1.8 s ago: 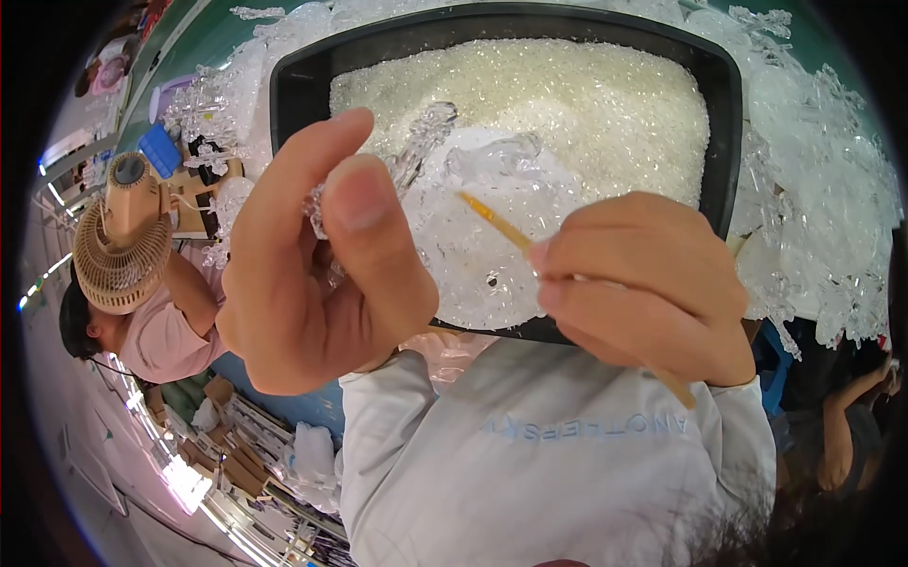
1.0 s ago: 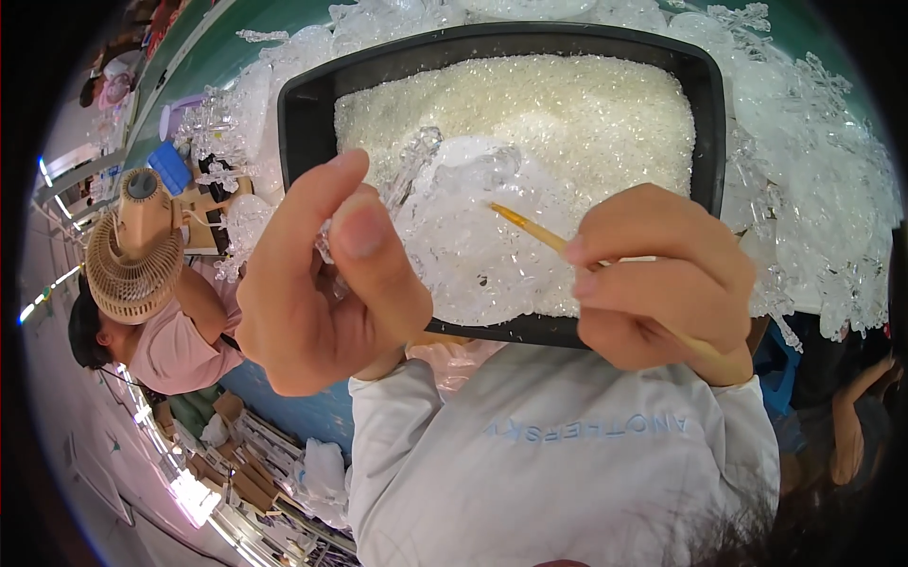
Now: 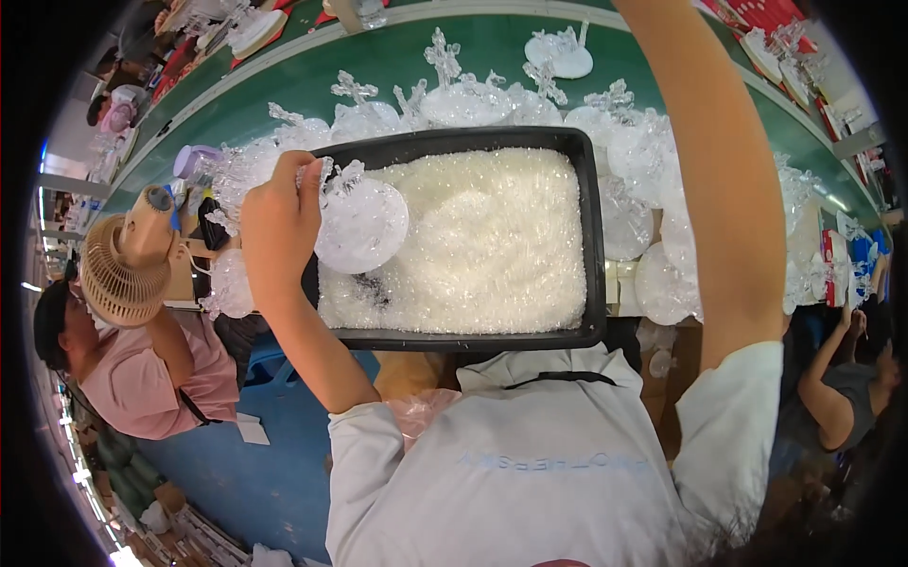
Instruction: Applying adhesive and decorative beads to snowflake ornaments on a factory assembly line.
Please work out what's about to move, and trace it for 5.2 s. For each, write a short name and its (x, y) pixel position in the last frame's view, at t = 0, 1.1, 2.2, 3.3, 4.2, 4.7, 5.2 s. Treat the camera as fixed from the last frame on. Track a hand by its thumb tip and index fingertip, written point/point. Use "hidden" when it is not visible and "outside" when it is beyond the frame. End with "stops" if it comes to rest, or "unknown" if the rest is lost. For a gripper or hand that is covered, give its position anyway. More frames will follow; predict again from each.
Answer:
thin wooden brush: hidden hidden (494, 152) (489, 256) (479, 209) (479, 200) (502, 211)
clear ornament with round base: (559, 52) (621, 17) (527, 203) (537, 257) (536, 218) (528, 222) (484, 192)
left hand: (315, 164)/(307, 169) (501, 294)/(521, 241) (498, 276)/(463, 213) (513, 278)/(469, 228) (491, 280)/(456, 221) (498, 275)/(460, 220) (461, 224)/(443, 173)
right hand: outside outside (541, 173)/(536, 143) (505, 240)/(473, 219) (503, 229)/(489, 198) (487, 205)/(499, 186) (531, 198)/(527, 193)

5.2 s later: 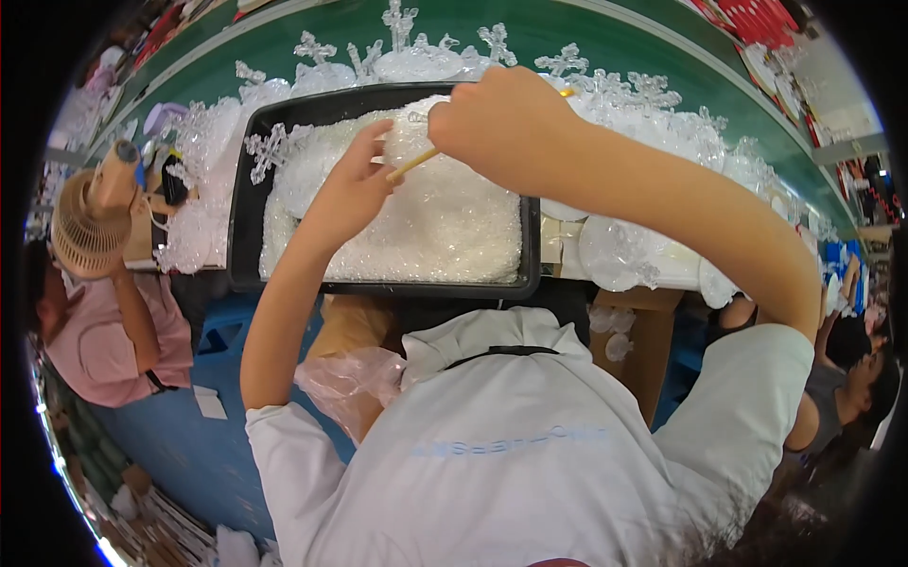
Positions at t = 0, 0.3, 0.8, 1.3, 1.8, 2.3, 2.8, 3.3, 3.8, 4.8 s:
thin wooden brush: (433, 153) (484, 201) (475, 264) (486, 267) (514, 267) (499, 274) (544, 239) (640, 239) hidden hidden
clear ornament with round base: (423, 142) (459, 157) (460, 188) (446, 173) (457, 174) (429, 180) (451, 138) (560, 110) (766, 273) (680, 267)
left hand: (398, 173)/(387, 126) (397, 185)/(410, 130) (390, 165)/(400, 118) (374, 163)/(389, 130) (336, 159)/(353, 132) (338, 151)/(370, 126) (361, 144)/(374, 138) (371, 149)/(378, 143) (384, 178)/(384, 182) (376, 171)/(380, 175)
right hand: (462, 142)/(458, 136) (520, 207)/(522, 192) (507, 233)/(513, 236) (511, 210)/(522, 221) (515, 210)/(520, 211) (512, 211)/(518, 208) (516, 185)/(531, 168) (621, 159)/(655, 152) (805, 275)/(810, 287) (708, 266)/(718, 271)

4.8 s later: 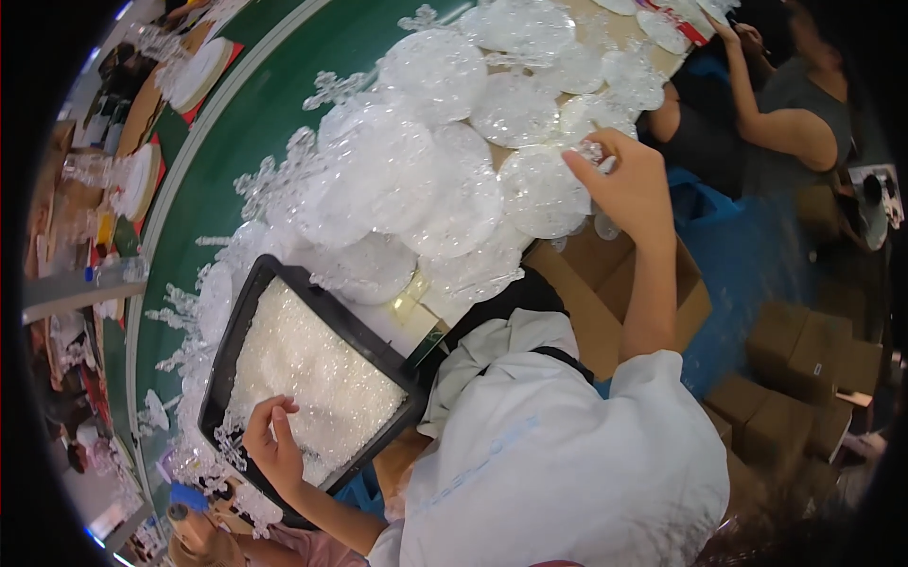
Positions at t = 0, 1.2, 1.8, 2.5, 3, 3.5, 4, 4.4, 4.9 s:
thin wooden brush: hidden (328, 439) (314, 439) (300, 439) (307, 436) (316, 433) (315, 431) (326, 428) (311, 444)
clear ornament with round base: (248, 432) (237, 442) (262, 426) (286, 412) (291, 412) (294, 420) (276, 427) (264, 437) (265, 441)
left hand: (276, 406)/(281, 400) (242, 464)/(231, 463) (284, 487)/(280, 486) (304, 468)/(303, 468) (310, 471)/(309, 473) (308, 480)/(307, 481) (275, 483)/(272, 487) (261, 474)/(246, 480) (232, 454)/(214, 461)
right hand: (573, 156)/(591, 143) (314, 419)/(281, 411) (261, 400)/(216, 377) (307, 440)/(279, 447) (312, 441)/(288, 444) (311, 436)/(292, 438) (318, 432)/(295, 438) (326, 432)/(313, 434) (313, 443)/(296, 450)

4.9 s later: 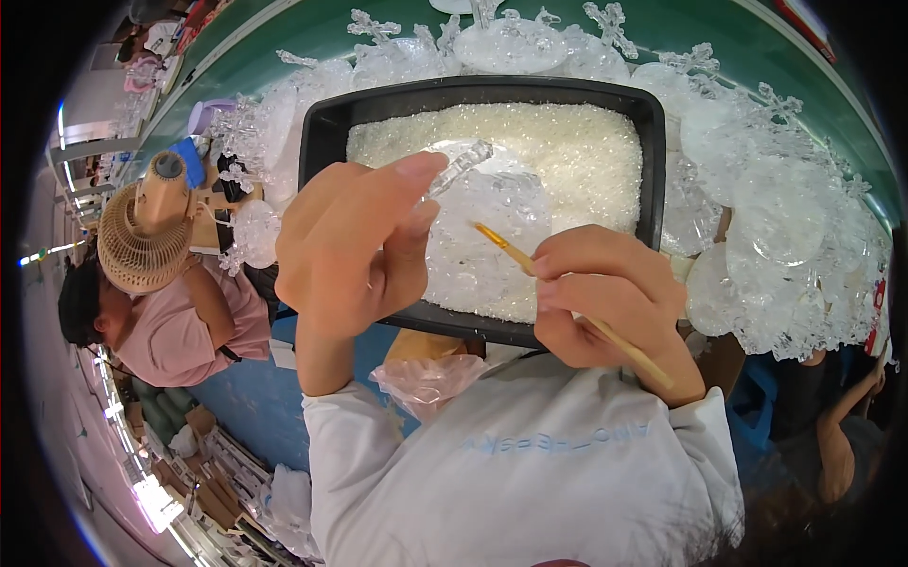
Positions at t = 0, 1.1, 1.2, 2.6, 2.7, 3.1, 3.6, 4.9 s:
thin wooden brush: (570, 299) (609, 288) (612, 287) hidden hidden (609, 202) (584, 244) (527, 174)
clear ornament with round base: (475, 220) (471, 219) (465, 211) (378, 175) stops
clear ornament with round base: (461, 4) hidden hidden outside outside (545, 194) (577, 218) (579, 217)
left hand: (421, 184)/(415, 164) (399, 157)/(381, 114) (390, 146)/(372, 106) (552, 281)/(579, 227) (544, 302)/(575, 248) (508, 283)/(488, 200) (518, 278)/(502, 202) (524, 270)/(493, 207)
right hand: (551, 294)/(556, 288) (577, 268)/(594, 268) (582, 265)/(599, 263) outside outside (617, 204)/(618, 202) (607, 221)/(592, 209) (533, 233)/(538, 193)

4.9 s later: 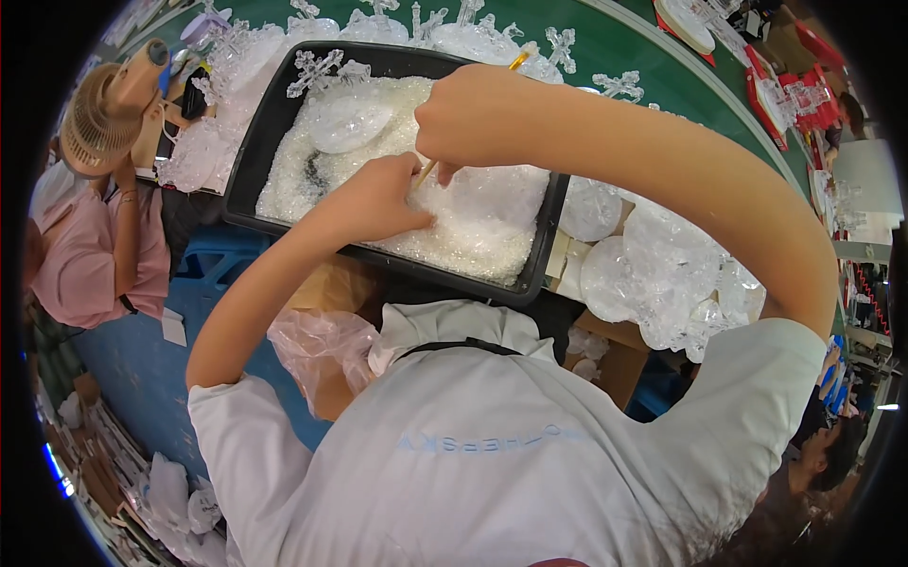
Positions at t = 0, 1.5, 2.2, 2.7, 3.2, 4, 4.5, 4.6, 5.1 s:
thin wooden brush: (461, 130) (469, 239) (452, 252) (430, 245) (467, 268) (842, 354) (812, 307) (805, 298) (771, 259)
clear ornament with round base: (494, 187) (487, 140) (442, 156) (422, 122) (471, 120) (795, 292) (747, 277) (742, 282) (729, 291)
left hand: (434, 227)/(418, 172) (429, 127)/(456, 73) (366, 99)/(390, 83) (318, 87)/(351, 52) (295, 94)/(359, 54) (708, 338)/(720, 318) (699, 347)/(702, 346) (698, 345)/(701, 344) (689, 347)/(704, 337)
right hand: (453, 181)/(466, 149) (520, 214)/(521, 207) (496, 222)/(503, 227) (475, 208)/(493, 216) (519, 223)/(540, 229) (817, 318)/(821, 326) (772, 291)/(781, 291) (766, 289)/(774, 289) (750, 274)/(755, 275)

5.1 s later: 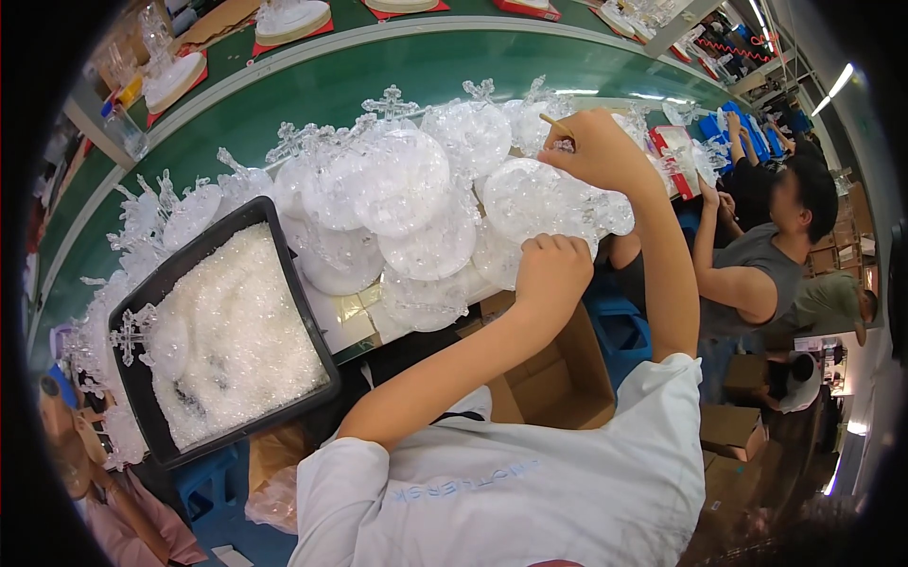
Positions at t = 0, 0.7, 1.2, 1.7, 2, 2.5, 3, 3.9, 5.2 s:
thin wooden brush: (553, 123) (358, 75) (212, 81) hidden hidden hidden (188, 282) (251, 253) (193, 320)
clear ornament with round base: hidden (149, 209) (149, 209) (199, 182) (208, 177) (158, 110) (197, 307) (227, 288) (265, 328)
left hand: (557, 268)/(560, 248) (440, 322)/(442, 305) (246, 290)/(240, 264) (264, 292)/(255, 263) (255, 313)/(244, 277) (261, 329)/(246, 291) (259, 382)/(223, 341) (279, 355)/(234, 321) (273, 346)/(218, 315)
right hand: (543, 158)/(554, 152) (539, 144)/(555, 126) (221, 97)/(234, 75) (193, 139)/(202, 120) (194, 138)/(199, 132) (137, 103)/(142, 91) (203, 258)/(195, 258) (270, 253)/(250, 241) (216, 332)/(192, 308)

